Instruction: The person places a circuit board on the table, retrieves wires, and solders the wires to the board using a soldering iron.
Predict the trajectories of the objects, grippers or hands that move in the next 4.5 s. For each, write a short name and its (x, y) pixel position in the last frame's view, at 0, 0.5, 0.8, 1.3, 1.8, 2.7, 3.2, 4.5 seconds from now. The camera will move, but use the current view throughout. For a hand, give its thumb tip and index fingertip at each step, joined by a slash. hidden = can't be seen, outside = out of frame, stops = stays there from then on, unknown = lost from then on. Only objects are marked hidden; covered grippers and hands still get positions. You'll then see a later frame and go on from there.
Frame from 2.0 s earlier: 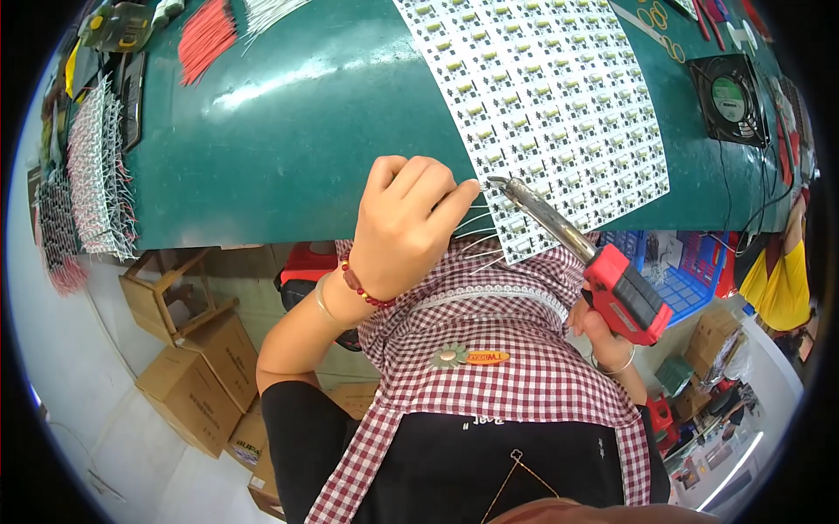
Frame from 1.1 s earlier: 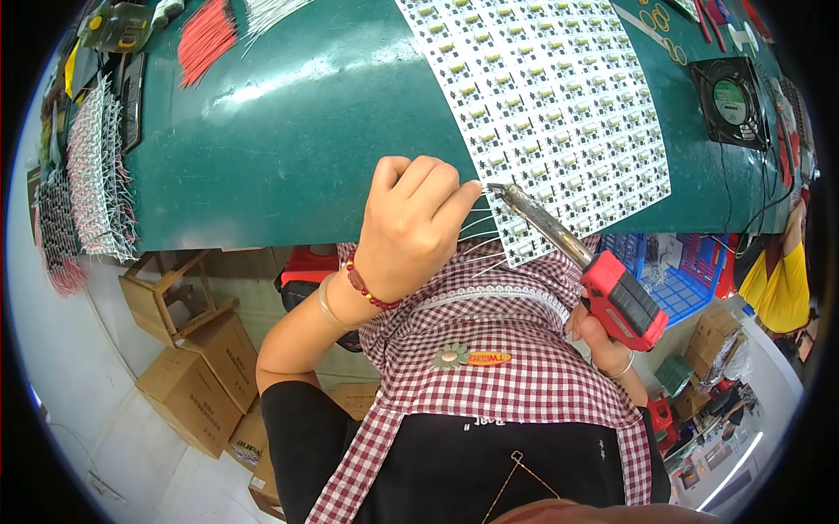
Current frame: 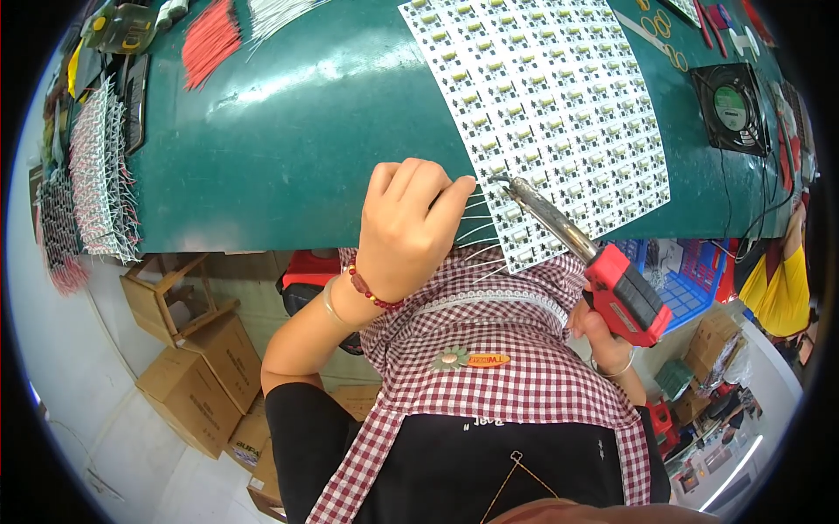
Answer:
right hand: (577, 320)/(584, 276) (565, 317)/(568, 300) (572, 318)/(572, 302) (565, 315)/(569, 299) (584, 316)/(584, 275) (572, 318)/(578, 280) (582, 315)/(584, 275) (577, 313)/(585, 271)

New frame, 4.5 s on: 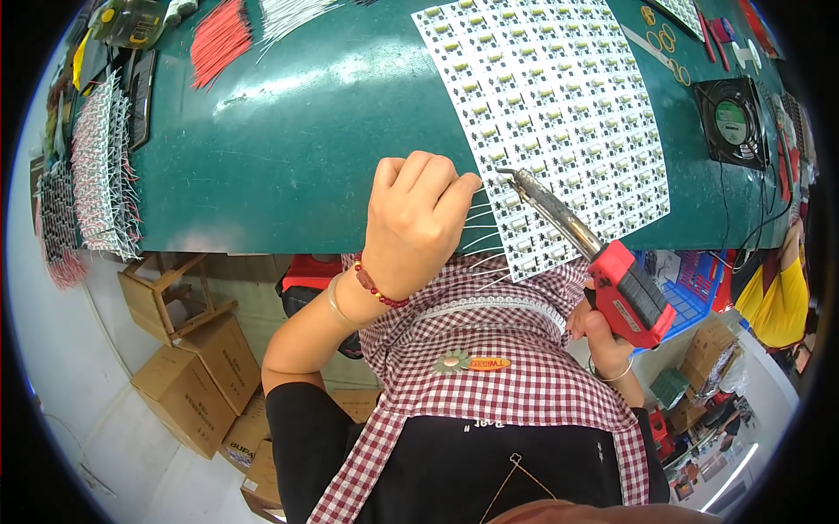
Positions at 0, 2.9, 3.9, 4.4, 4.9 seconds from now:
red soldering gun: (612, 266) (616, 263) (763, 260) (757, 252) (754, 252)
right hand: (577, 319)/(585, 278) (578, 316)/(582, 275) (746, 306)/(734, 245) (738, 287)/(726, 243) (734, 290)/(725, 243)

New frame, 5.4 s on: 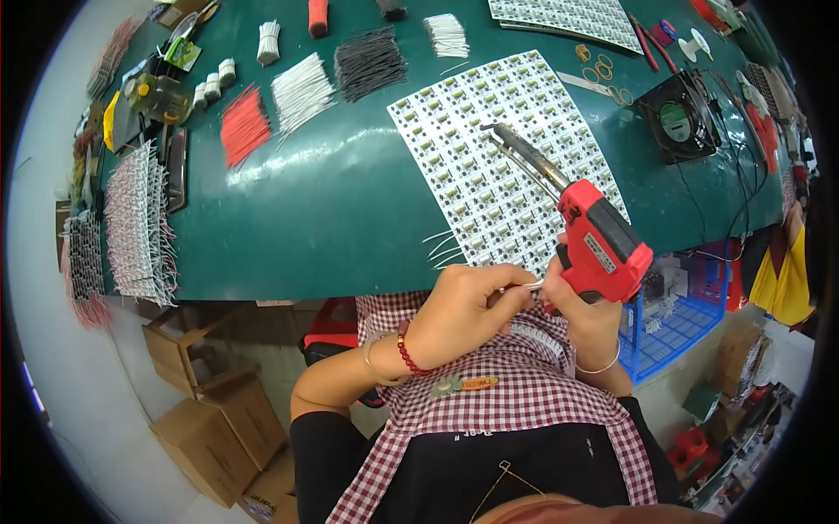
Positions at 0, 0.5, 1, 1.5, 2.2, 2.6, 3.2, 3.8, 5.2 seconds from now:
red soldering gun: (585, 212) (545, 227) (539, 220) (534, 225) (531, 235) (579, 240) (567, 288) (579, 294) (564, 286)
bunch of short white wires: (531, 287) (522, 284) (518, 279) (517, 279) (506, 288) (433, 240) (453, 229) stops
left hand: (523, 287)/(533, 282) (503, 291)/(517, 277) (502, 290)/(506, 280) (505, 285)/(511, 280) (488, 292)/(496, 282) (414, 245)/(419, 231) (428, 248)/(441, 223) (430, 248)/(443, 222) (428, 238)/(440, 216)
right hand: (544, 283)/(560, 239) (518, 295)/(526, 270) (515, 289)/(524, 268) (516, 286)/(527, 255) (511, 295)/(518, 271) (546, 301)/(552, 257) (548, 332)/(550, 322) (553, 341)/(553, 324) (546, 336)/(546, 320)

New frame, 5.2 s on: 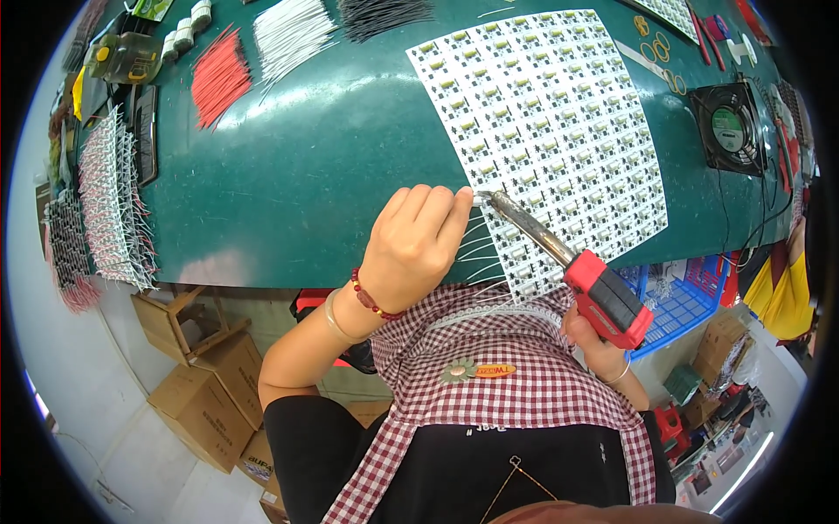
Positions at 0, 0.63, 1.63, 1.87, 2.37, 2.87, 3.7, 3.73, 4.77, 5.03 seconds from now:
red soldering gun: (586, 274) (588, 274) (607, 271) (610, 264) (593, 256) (594, 259) (592, 250) (592, 249) (596, 244) (577, 251)
bunch of short white wires: (477, 199) (478, 198) (467, 199) (465, 199) (473, 190) (472, 187) (464, 178) (464, 177) (541, 295) (535, 295)
right hand: (562, 325)/(564, 308) (561, 326)/(565, 304) (580, 325)/(578, 289) (587, 321)/(585, 272) (570, 312)/(570, 283) (567, 317)/(567, 292) (570, 308)/(572, 272) (570, 307)/(572, 273) (538, 309)/(553, 276) (531, 310)/(548, 273)

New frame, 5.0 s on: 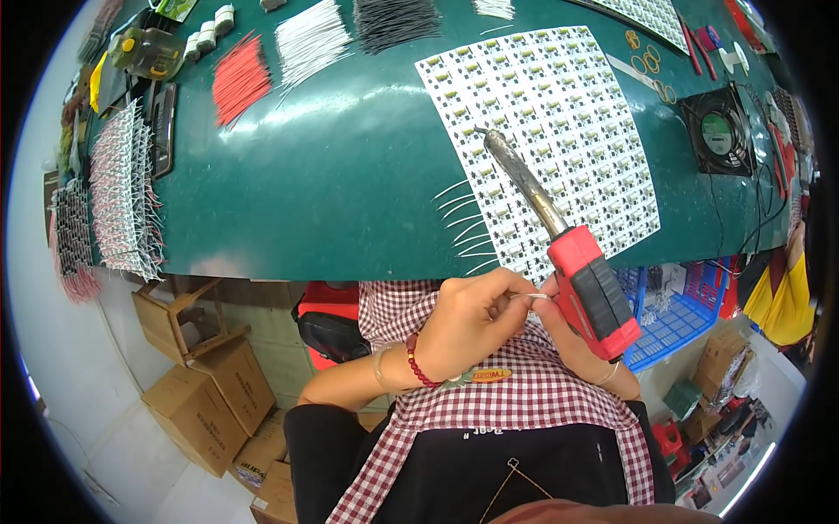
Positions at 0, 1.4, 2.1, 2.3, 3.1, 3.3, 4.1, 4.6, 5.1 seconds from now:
red soldering gun: (574, 254) (588, 247) (588, 249) (594, 251) (586, 250) (586, 251) (596, 255) (601, 245) (582, 234)
bunch of short white wires: (534, 296) (471, 187) (469, 186) (469, 187) (468, 189) (469, 189) (468, 185) (462, 185) (466, 171)
left hand: (524, 298)/(527, 294) (442, 201)/(461, 181) (440, 197)/(460, 181) (440, 198)/(459, 182) (436, 191)/(459, 180) (437, 191)/(458, 181) (437, 189)/(459, 180) (433, 189)/(450, 180) (437, 179)/(453, 168)
right hand: (530, 312)/(547, 276) (572, 301)/(573, 268) (568, 306)/(572, 278) (572, 308)/(577, 270) (570, 306)/(571, 283) (570, 304)/(571, 286) (570, 312)/(572, 279) (577, 303)/(575, 261) (567, 293)/(567, 266)

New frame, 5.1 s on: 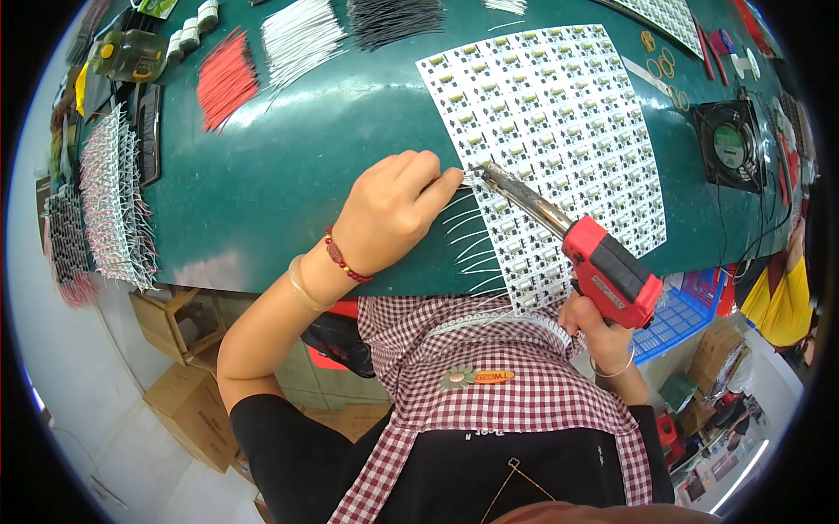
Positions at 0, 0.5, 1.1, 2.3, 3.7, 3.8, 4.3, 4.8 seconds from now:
red soldering gun: (586, 242) (582, 245) (586, 246) (593, 236) (606, 229) (596, 225) (582, 227) (584, 227)
bunch of short white wires: (469, 178) (469, 180) (468, 181) (466, 168) (459, 163) (460, 159) stops
left hand: (438, 186)/(456, 176) (438, 188)/(455, 176) (439, 188)/(454, 178) (434, 180)/(452, 165) (425, 172)/(439, 157) (431, 172)/(446, 156) (439, 170)/(448, 155) (439, 170)/(449, 153)
right hand: (569, 302)/(569, 274) (567, 300)/(568, 294) (566, 304)/(569, 278) (573, 296)/(574, 259) (580, 292)/(582, 250) (576, 289)/(579, 249) (565, 289)/(567, 260) (568, 289)/(571, 260)

